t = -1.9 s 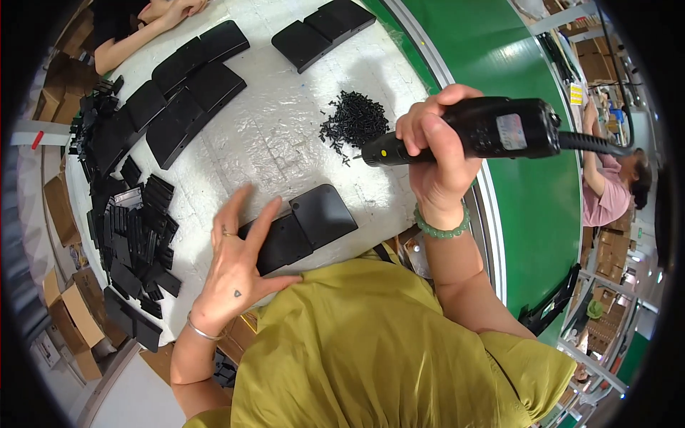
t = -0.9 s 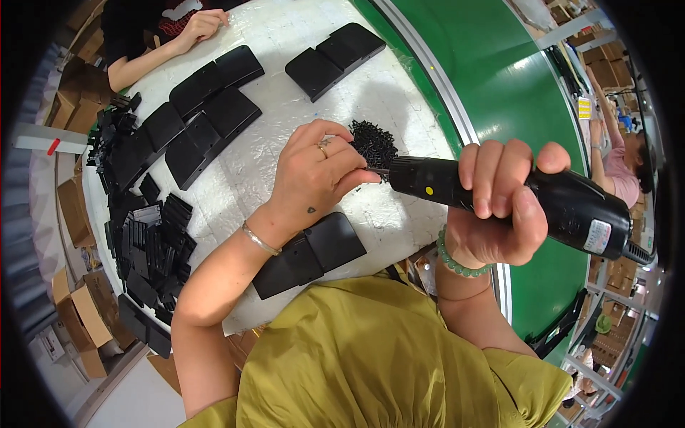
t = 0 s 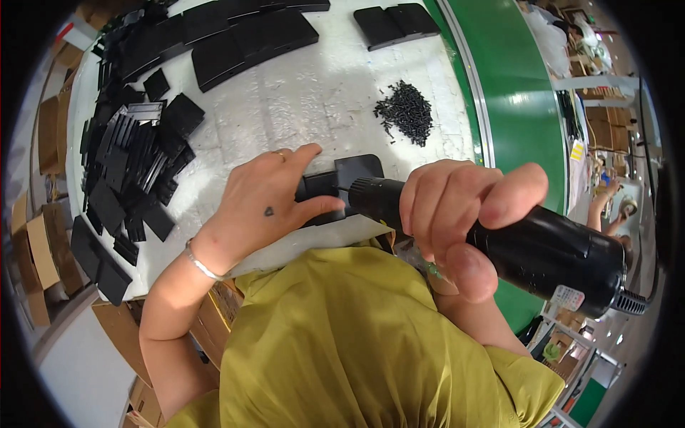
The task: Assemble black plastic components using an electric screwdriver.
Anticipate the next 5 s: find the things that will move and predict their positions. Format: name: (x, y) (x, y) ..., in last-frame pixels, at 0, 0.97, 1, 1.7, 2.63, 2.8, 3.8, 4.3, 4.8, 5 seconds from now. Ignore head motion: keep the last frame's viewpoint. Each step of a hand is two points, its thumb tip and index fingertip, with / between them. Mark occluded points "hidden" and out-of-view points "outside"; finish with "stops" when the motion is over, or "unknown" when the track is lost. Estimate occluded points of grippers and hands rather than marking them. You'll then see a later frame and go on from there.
black electric screwdriver: (498, 235) (440, 242) (442, 240) (508, 137) (563, 229) (564, 234) (462, 264) (428, 282) (502, 220) (467, 162)
black plastic folding stand: (326, 193) (331, 197) (331, 195) (345, 176) (291, 182) (291, 182) (329, 181) (327, 181) (295, 120) (357, 163)
left hand: (330, 201)/(316, 154) (332, 196)/(324, 171) (334, 195)/(326, 170) (330, 177)/(325, 143) (396, 174)/(402, 169) (394, 179)/(403, 170) (330, 190)/(313, 156) (336, 186)/(316, 162) (317, 145)/(297, 107) (379, 201)/(343, 132)
right hand: (443, 265)/(500, 214) (338, 234)/(373, 199) (340, 233)/(375, 199) (481, 119)/(492, 97) (577, 259)/(613, 217) (581, 260)/(614, 217) (405, 269)/(442, 236) (365, 291)/(405, 261) (515, 239)/(546, 119) (412, 199)/(434, 108)

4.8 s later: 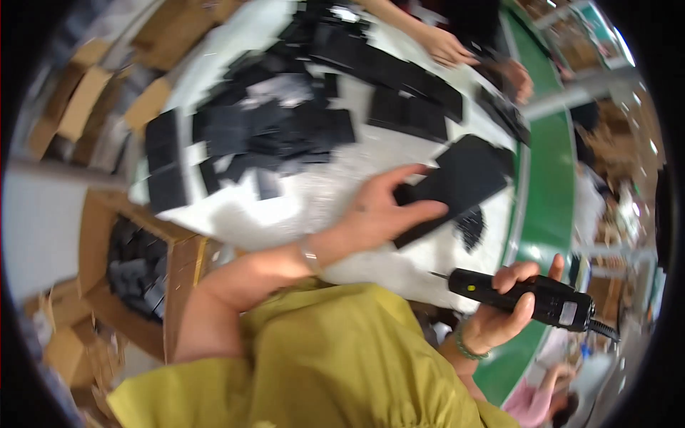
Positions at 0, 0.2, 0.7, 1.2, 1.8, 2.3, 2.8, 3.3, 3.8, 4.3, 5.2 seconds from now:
black electric screwdriver: (521, 296) (511, 262) (540, 271) (475, 244) (495, 251) (512, 296) (539, 309) (531, 268) (556, 276) (562, 292) (522, 287)
black plastic folding stand: (449, 190) (476, 232) (501, 244) (132, 178) (104, 232) hidden hidden hidden hidden hidden hidden
black plastic folding stand: (497, 159) (497, 159) (497, 159) (497, 159) (497, 159) (497, 159) (493, 159) (431, 249) (431, 249) (431, 249) (402, 246)
black plastic folding stand: (166, 160) (166, 160) (166, 160) (166, 160) (110, 234) hidden hidden hidden hidden hidden hidden
left hand: (439, 211)/(428, 179) (464, 260)/(457, 213) (365, 212)/(383, 205) (146, 208)/(151, 199) (90, 232)/(102, 217) (482, 183)/(492, 156) (468, 172)/(495, 139) (384, 263)/(417, 227) (471, 222)/(482, 219) (479, 235)/(485, 230) (400, 253)/(406, 214)
right hand: (532, 298)/(560, 252) (478, 269)/(502, 225) (517, 282)/(518, 240) (475, 233)/(478, 202) (496, 237)/(504, 212) (498, 288)/(509, 264) (544, 306)/(557, 293) (530, 255)/(541, 242) (560, 270)/(572, 255) (568, 297)/(588, 280) (495, 281)/(522, 251)

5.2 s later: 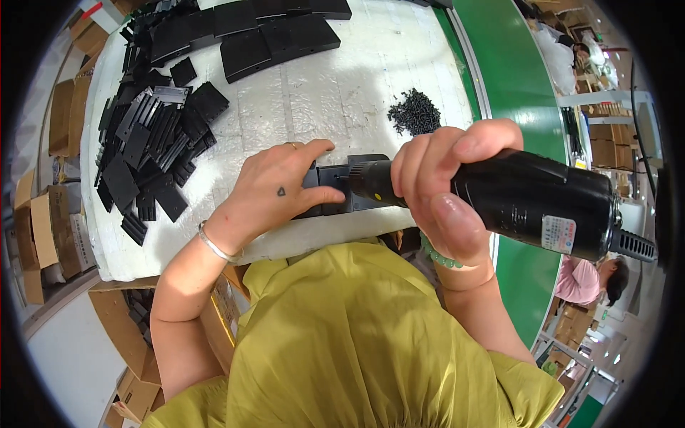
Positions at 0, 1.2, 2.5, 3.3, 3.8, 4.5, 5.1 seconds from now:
black electric screwdriver: (492, 196) (523, 145) (565, 157) (573, 207) (488, 227) (441, 243) (476, 192)
black plastic folding stand: (334, 186) (341, 182) (354, 171) (354, 171) (343, 167) (346, 170) (346, 118)
left hand: (339, 194)/(326, 147) (338, 186)/(332, 160) (426, 108)/(426, 110) (420, 128)/(439, 136) (343, 169)/(326, 129) (352, 180)/(334, 150) (335, 135)/(313, 97)
right hand: (436, 201)/(467, 134) (524, 136)/(539, 89) (575, 155)/(589, 128) (584, 248)/(619, 217) (447, 253)/(497, 206) (383, 256)/(430, 221) (455, 200)/(478, 128)

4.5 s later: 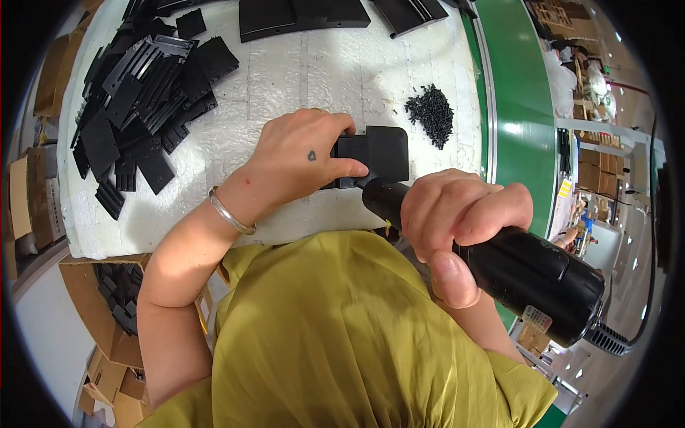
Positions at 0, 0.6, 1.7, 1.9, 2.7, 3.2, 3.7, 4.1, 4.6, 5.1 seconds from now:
black electric screwdriver: (487, 255) (505, 205) (388, 176) (461, 163) (483, 215) (533, 155) (541, 138) (577, 202) (574, 244) (547, 225)
black plastic folding stand: (353, 157) (371, 102) (237, 120) (61, 211) (72, 206) stops
black plastic folding stand: (303, 15) (303, 15) (303, 15) (303, 15) (305, 11) (331, 74) (351, 169) (371, 175) (371, 175) (345, 168)
left hand: (361, 168)/(343, 133) (365, 119)/(336, 74) (223, 222)/(212, 197) (74, 238)/(75, 229) (295, 39)/outside (307, 109)/(322, 47) (336, 204)/(360, 134) (400, 143)/(410, 133) (397, 167)/(407, 156) (358, 159)/(367, 102)
right hand: (425, 262)/(476, 231) (492, 211)/(512, 143) (352, 217)/(354, 110) (450, 160)/(450, 96) (443, 204)/(480, 175) (519, 131)/(535, 110) (535, 119)/(546, 101) (586, 209)/(613, 174) (558, 283)/(600, 255) (522, 240)/(564, 196)

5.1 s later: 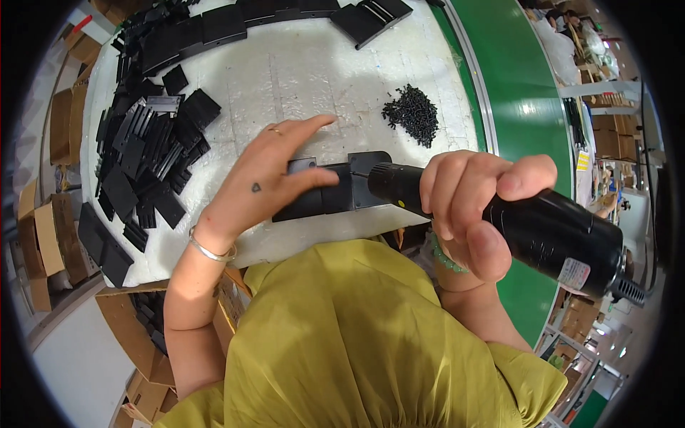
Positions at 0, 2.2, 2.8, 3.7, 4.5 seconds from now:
black electric screwdriver: (501, 217) (559, 156) (497, 234) (441, 268) (424, 276)
black plastic folding stand: (332, 186) (346, 191) stops
left hand: (335, 178)/(332, 124) (389, 132)/(389, 116) (336, 177)/(341, 121) (344, 199)/(332, 170) (349, 193)/(336, 164)
right hand: (472, 237)/(521, 178) (570, 167)/(596, 122) (473, 266)/(523, 221) (387, 289)/(425, 254) (381, 286)/(410, 266)

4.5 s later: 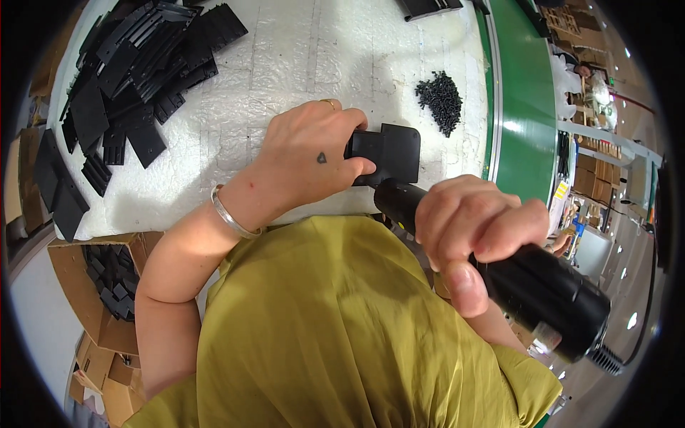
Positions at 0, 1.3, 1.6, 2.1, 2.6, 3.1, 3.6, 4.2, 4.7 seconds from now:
black electric screwdriver: (496, 265) (451, 158) (454, 140) (479, 139) (523, 197) (517, 203) (539, 204) (529, 123) (576, 169)
black plastic folding stand: (59, 186) (59, 186) (59, 186) (63, 302) hidden hidden hidden hidden hidden
black plastic folding stand: (369, 155) (238, 76) (48, 211) (58, 299) hidden hidden hidden hidden hidden
black plastic folding stand: outside outside outside outside outside outside hidden (367, 153) (360, 154)
left hand: (366, 162)/(357, 128) (218, 183)/(205, 200) (65, 232)/(65, 221) (57, 309)/(54, 292) outside outside unknown
right hand: (440, 273)/(484, 254) (430, 166)/(423, 95) (446, 128)/(436, 85) (478, 122)/(476, 84) (509, 193)/(514, 146) (516, 195)/(519, 166) (531, 196)/(536, 162) (515, 98)/(528, 82) (575, 161)/(590, 133)

